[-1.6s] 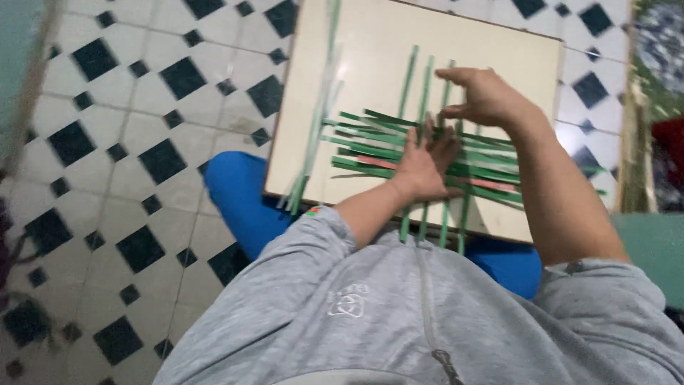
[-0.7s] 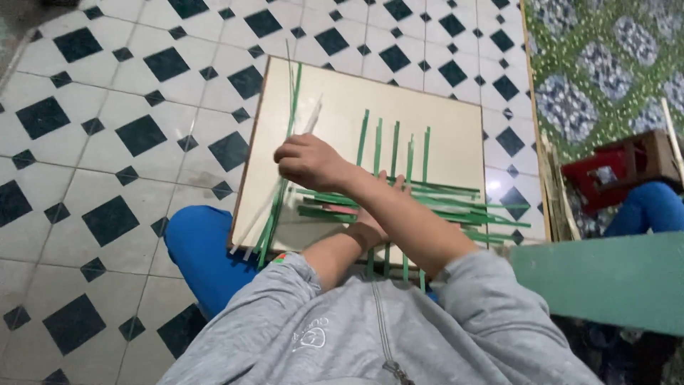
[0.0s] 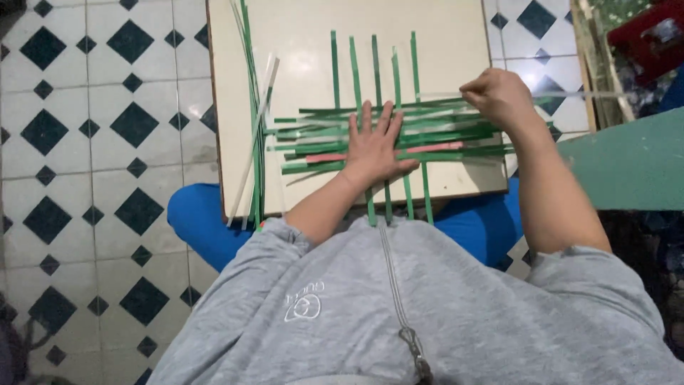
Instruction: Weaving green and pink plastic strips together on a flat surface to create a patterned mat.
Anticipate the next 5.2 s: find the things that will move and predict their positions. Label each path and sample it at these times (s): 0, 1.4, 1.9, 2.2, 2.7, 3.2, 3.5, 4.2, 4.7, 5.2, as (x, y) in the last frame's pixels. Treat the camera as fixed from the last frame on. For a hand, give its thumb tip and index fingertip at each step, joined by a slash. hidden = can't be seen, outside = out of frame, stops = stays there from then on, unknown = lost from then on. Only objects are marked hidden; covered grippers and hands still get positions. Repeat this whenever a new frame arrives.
white plastic strip: (543, 94) (487, 98) (464, 91) (456, 85) (454, 89) (438, 88) (429, 87) (408, 85) (409, 89) (417, 92)
left hand: (420, 163)/(401, 112) (417, 162)/(399, 113) (416, 162)/(395, 116) (416, 161)/(397, 113) (415, 162)/(395, 114) (407, 161)/(396, 110) (402, 160)/(396, 109) (412, 159)/(395, 112) (411, 160)/(393, 111) (406, 165)/(384, 138)
right hand: (465, 90)/(465, 90) (412, 93)/(406, 86) (394, 91)/(387, 76) (386, 85)/(384, 76) (387, 93)/(383, 90) (373, 95)/(373, 90) (362, 89)/(359, 86) (403, 78)/(400, 72) (401, 82)/(398, 74) (345, 95)/(350, 98)

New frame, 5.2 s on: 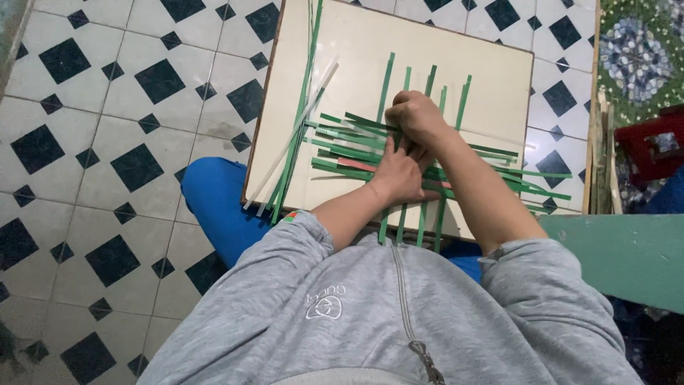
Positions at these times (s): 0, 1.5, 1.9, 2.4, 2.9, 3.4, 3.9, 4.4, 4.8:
white plastic strip: (454, 130) (443, 130) (442, 135) (443, 134) (442, 132) (438, 132) (432, 131) (423, 127) (426, 129)
left hand: (435, 195)/(418, 164) (439, 194)/(433, 144) (439, 194)/(433, 144) (441, 197)/(434, 146) (441, 196)/(434, 145) (441, 195)/(433, 145) (439, 195)/(433, 144) (443, 193)/(432, 145) (440, 192)/(427, 150)
right hand: (386, 114)/(389, 118) (466, 130)/(463, 125) (480, 143)/(479, 139) (481, 143)/(479, 142) (469, 135)/(467, 135) (444, 129)/(442, 124) (429, 126)/(428, 119) (404, 120)/(398, 110) (386, 114)/(382, 104)

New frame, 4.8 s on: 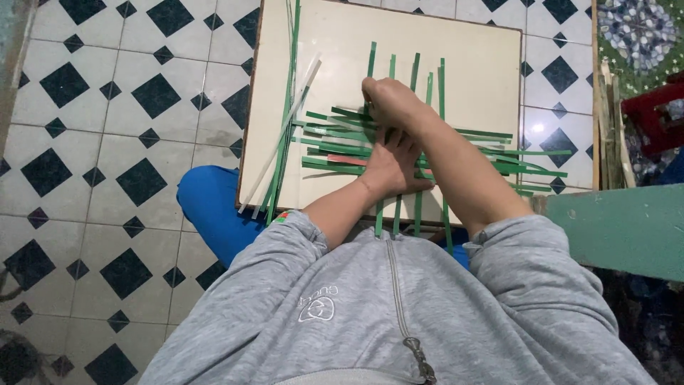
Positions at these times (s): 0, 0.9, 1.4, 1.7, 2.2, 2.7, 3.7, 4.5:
white plastic strip: (417, 122) (424, 128) (428, 131) (428, 131) (428, 131) (428, 131) hidden hidden
left hand: (436, 184)/(420, 142) (441, 190)/(429, 137) (443, 190)/(433, 138) (442, 190)/(432, 138) (441, 190)/(432, 138) (440, 189)/(432, 138) (438, 179)/(437, 139) (442, 171)/(446, 134)
right hand: (376, 110)/(372, 100) (440, 132)/(436, 120) (456, 227)/(460, 208) (434, 226)/(451, 207) (441, 210)/(446, 189) (441, 209)/(443, 189) (280, 141)/(278, 141) (283, 105)/(284, 108)

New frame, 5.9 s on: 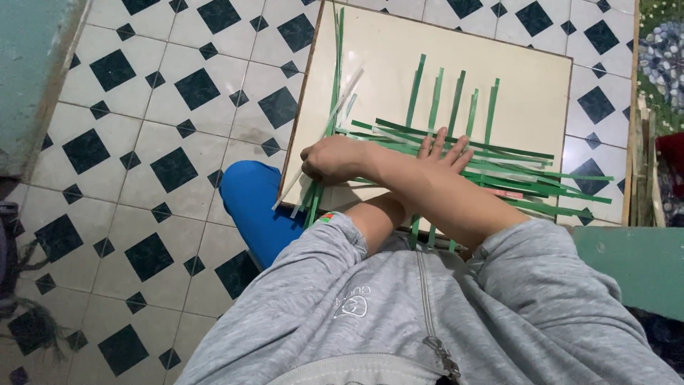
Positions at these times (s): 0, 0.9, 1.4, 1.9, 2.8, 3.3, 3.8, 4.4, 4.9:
long green plastic strip: (329, 126) (365, 119) outside (639, 185) (592, 173) (584, 175) (590, 179) (553, 200) (542, 197)
left hand: (465, 192)/(473, 155) (469, 194)/(471, 152) (476, 210)/(475, 159) (477, 216)/(472, 166) stops
right hand: (322, 180)/(320, 177) (338, 110)/(339, 114) (591, 97)/(600, 115) (540, 157)/(539, 155) (505, 153)/(498, 144) (503, 154)/(497, 143) (494, 150)/(488, 141) (520, 162)/(518, 148) (506, 146)/(500, 145)

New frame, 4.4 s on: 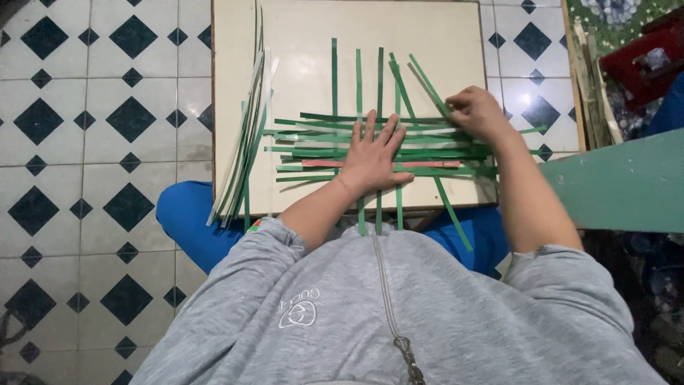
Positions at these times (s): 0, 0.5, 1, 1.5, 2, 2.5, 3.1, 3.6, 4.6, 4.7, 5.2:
long green plastic strip: (486, 144) (480, 143) (478, 194) (475, 250) (461, 262) (465, 258) (547, 112) (513, 110) (503, 114) (501, 116) (489, 122)
left hand: (415, 178)/(403, 130) (415, 179)/(403, 131) (415, 178)/(405, 127) (412, 176)/(403, 129) (418, 172)/(403, 130) (417, 175)/(417, 144) stops
right hand: (450, 114)/(446, 101) (437, 101)/(432, 102) (541, 46)/(535, 49) (433, 220)/(437, 194) (422, 233)/(423, 208) (415, 234)/(421, 207) (463, 96)/(460, 95) (435, 99)/(432, 98) (428, 105)/(423, 100) (422, 106)/(417, 100) (461, 118)/(459, 107)

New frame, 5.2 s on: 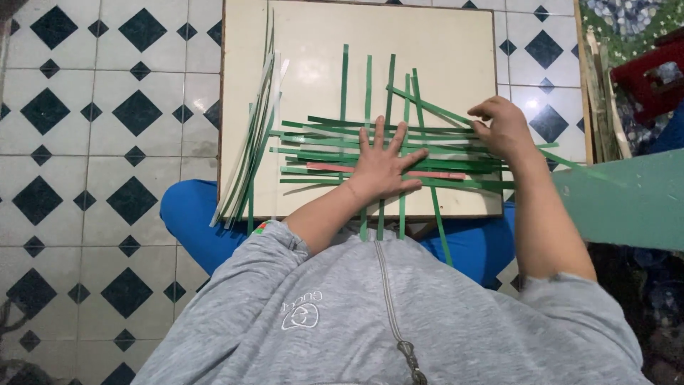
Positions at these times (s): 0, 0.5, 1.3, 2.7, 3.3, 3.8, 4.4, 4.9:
long green plastic strip: (497, 133) (482, 131) (482, 131) (468, 126) (470, 131) (468, 108) (450, 102) (444, 104)
right hand: (469, 127)/(467, 116) (429, 233)/(435, 209) (421, 221)/(427, 207) (388, 95)/(382, 73) (386, 70)/(385, 59) (379, 75)/(382, 73) (381, 76)/(379, 68) (461, 111)/(456, 105)

